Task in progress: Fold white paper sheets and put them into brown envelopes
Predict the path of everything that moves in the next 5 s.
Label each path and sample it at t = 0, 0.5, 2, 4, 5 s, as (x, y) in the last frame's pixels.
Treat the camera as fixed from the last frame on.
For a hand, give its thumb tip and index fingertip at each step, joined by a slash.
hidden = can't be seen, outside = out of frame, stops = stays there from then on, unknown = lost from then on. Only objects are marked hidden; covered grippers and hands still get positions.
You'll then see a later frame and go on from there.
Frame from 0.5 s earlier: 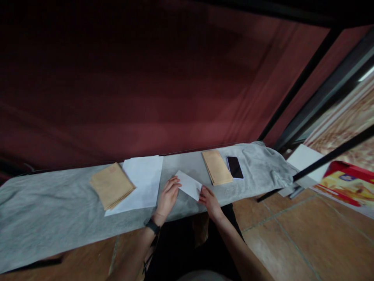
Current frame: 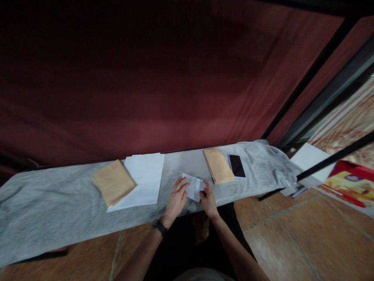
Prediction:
brown envelope: (114, 182) (114, 182) (114, 182) (111, 181) (164, 191)
left hand: (185, 191)/(191, 185) (196, 188)/(196, 179) (185, 193)/(183, 182) (118, 196)/(109, 198) (182, 203)/(177, 205)
right hand: (201, 192)/(203, 182) (202, 189)/(203, 181) (200, 193)/(204, 181) (199, 190)/(200, 188) (184, 193)/(182, 191)

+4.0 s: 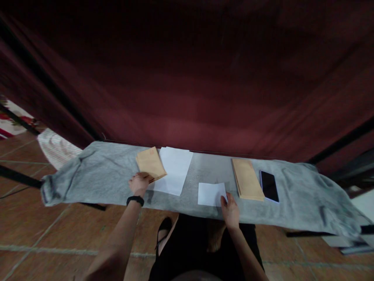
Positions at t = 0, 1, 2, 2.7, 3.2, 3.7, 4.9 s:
folded white paper sheet: (212, 194) (221, 188) stops
brown envelope: (150, 164) (192, 186) (202, 191) (202, 192) (202, 192) (202, 193) (207, 196)
left hand: (152, 178)/(146, 177) (206, 203)/(200, 203) (211, 208)/(220, 185) (211, 207)/(217, 184) (211, 208)/(217, 184) (211, 211)/(219, 186) (201, 212)/(211, 190)
right hand: (223, 197)/(223, 195) (209, 194)/(207, 192) (222, 199)/(219, 197) (226, 201)/(223, 195) (224, 194)/(221, 193) (218, 187)/(215, 192) (214, 193)/(214, 190)

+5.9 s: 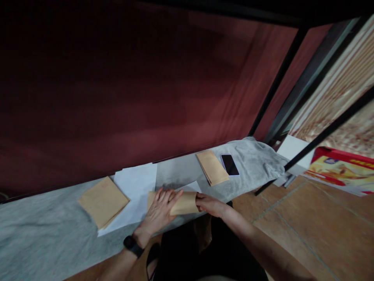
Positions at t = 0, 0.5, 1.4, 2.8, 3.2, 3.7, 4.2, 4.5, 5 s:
folded white paper sheet: (191, 187) (189, 196) (193, 190) (194, 192) (194, 189) (195, 189) (196, 189) (197, 189) hidden
brown envelope: (175, 203) (161, 203) (159, 205) (177, 201) (177, 200) (177, 200) (178, 200) (178, 200) (180, 186)
left hand: (177, 212)/(182, 192) (162, 212)/(162, 190) (163, 216)/(160, 191) (179, 214)/(180, 187) (179, 213)/(181, 187) (180, 214)/(182, 188) (180, 213)/(182, 187) (181, 213)/(183, 187) (173, 200)/(162, 191)
right hand: (192, 200)/(189, 199) (195, 196)/(200, 189) (207, 193)/(204, 194) (194, 198)/(193, 205) (195, 194)/(192, 199) (196, 194)/(193, 198) (197, 194)/(196, 195) (198, 194)/(198, 191) (198, 190)/(199, 191)

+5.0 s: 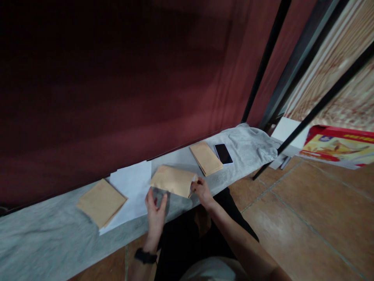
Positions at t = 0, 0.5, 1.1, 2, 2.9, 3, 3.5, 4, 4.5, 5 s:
brown envelope: (173, 180) (179, 175) (172, 177) stops
left hand: (166, 195)/(156, 188) (183, 191)/(179, 189) (168, 193)/(166, 185) (182, 175)/(182, 166) (183, 201)/(184, 186) (183, 203)/(184, 188) (183, 206)/(183, 190) (179, 203)/(182, 192) (181, 173)/(181, 165) (182, 173)/(183, 165)
right hand: (191, 182)/(193, 183) (193, 184)/(194, 184) (187, 189)/(181, 184) (186, 190)/(179, 184) (175, 173)/(173, 165) (175, 173)/(173, 164) (178, 182)/(175, 173) (183, 196)/(177, 187) (185, 198)/(178, 192) (185, 197)/(178, 192)

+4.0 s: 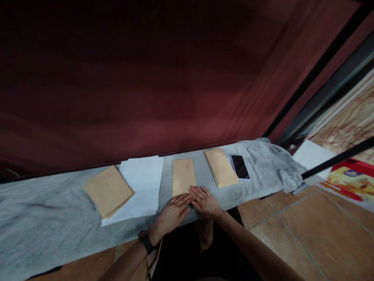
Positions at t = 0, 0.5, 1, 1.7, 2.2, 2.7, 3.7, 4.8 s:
left hand: (189, 210)/(193, 198) (193, 177)/(194, 168) (194, 178)/(196, 168) (189, 196)/(192, 186) (182, 203)/(187, 197) (180, 203)/(187, 196) (195, 176)/(194, 167) (189, 212)/(190, 196)
right hand: (193, 203)/(188, 192) (195, 206)/(188, 198) (195, 205)/(189, 198) (195, 202)/(190, 198) (195, 199)/(191, 199) (192, 206)/(186, 198) (189, 211)/(186, 200) (189, 212)/(186, 200)

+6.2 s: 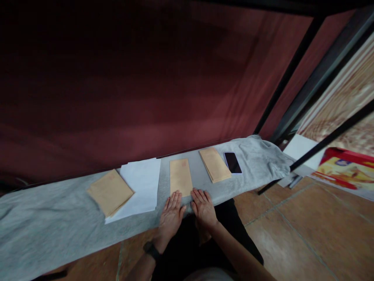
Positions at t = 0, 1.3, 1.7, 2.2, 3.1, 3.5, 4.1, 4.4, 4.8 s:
left hand: (184, 208)/(182, 195) (184, 193)/(177, 185) (179, 195)/(178, 185) (187, 183)/(186, 176) (192, 176)/(193, 168) (192, 183)/(195, 174) (192, 199)/(194, 187) (190, 211)/(191, 195) (188, 214)/(189, 198)
right hand: (192, 203)/(191, 193) (186, 194)/(187, 199) (190, 197)/(186, 197) (192, 201)/(188, 193) (193, 202)/(187, 192) (194, 202)/(187, 193) (195, 203)/(188, 195) (198, 205)/(191, 195) (189, 200)/(184, 192)

